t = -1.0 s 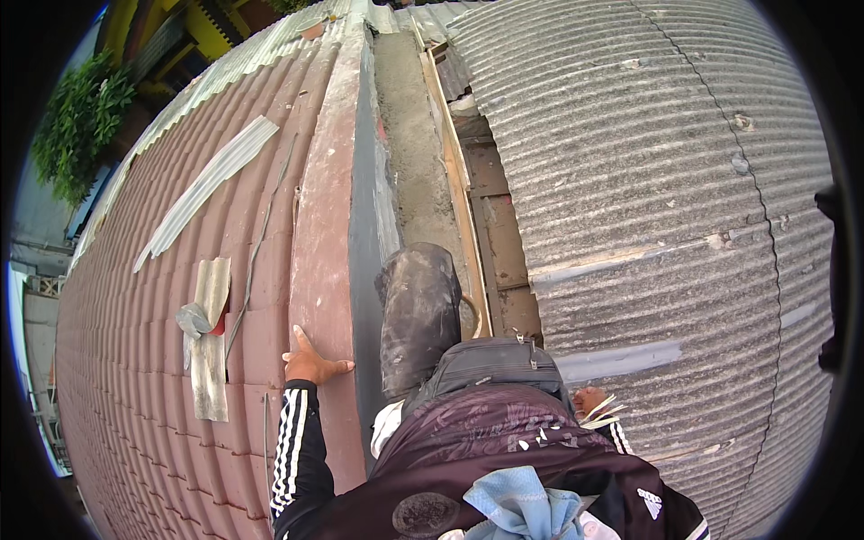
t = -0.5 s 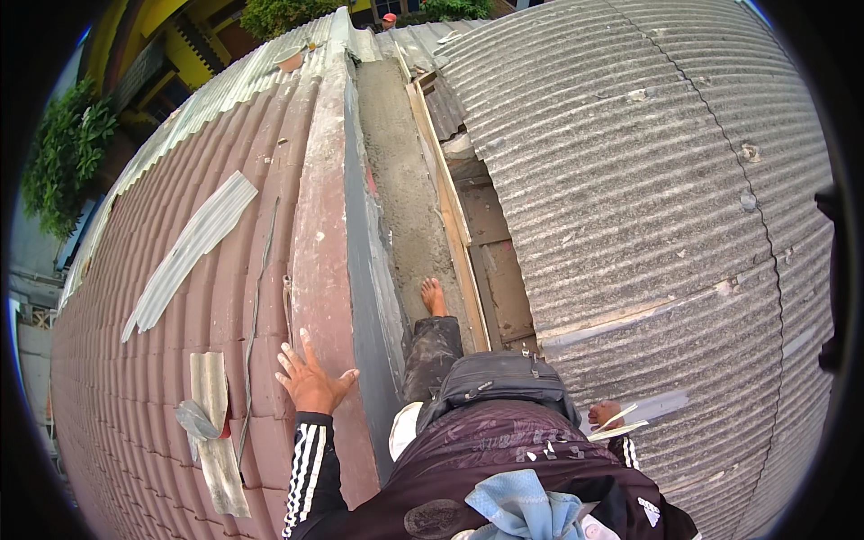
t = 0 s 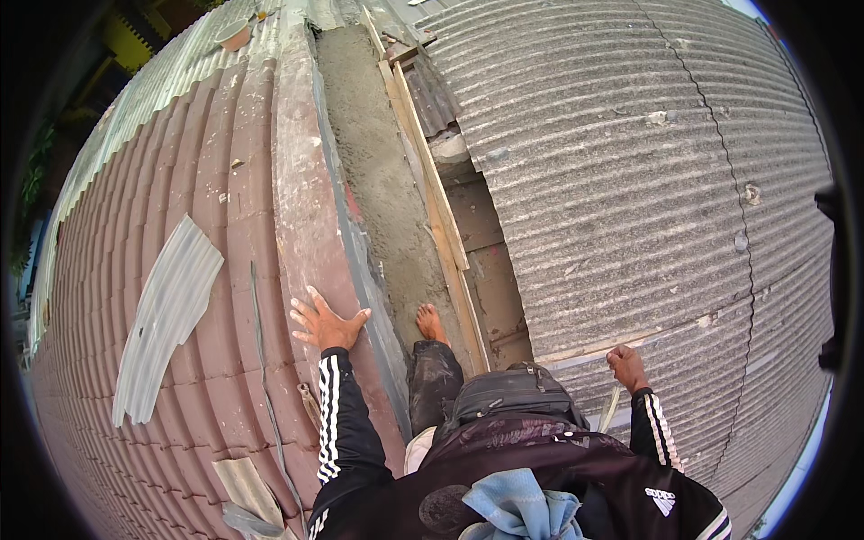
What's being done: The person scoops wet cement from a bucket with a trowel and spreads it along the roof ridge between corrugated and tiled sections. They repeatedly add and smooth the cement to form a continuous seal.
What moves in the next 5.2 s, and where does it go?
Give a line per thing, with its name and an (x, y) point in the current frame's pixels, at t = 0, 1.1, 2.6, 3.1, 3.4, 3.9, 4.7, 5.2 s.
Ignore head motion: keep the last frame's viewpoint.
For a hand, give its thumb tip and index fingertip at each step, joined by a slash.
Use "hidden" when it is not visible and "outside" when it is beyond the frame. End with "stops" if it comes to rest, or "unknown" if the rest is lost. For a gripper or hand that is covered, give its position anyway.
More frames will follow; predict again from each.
left hand: (368, 317)/(308, 290) (336, 215)/(287, 224) (320, 185)/(298, 199) (177, 108)/(176, 114) (189, 88)/(189, 93) outside/(212, 10) outside outside
right hand: (607, 361)/(607, 362) (548, 155)/(551, 159) outside outside outside outside outside outside

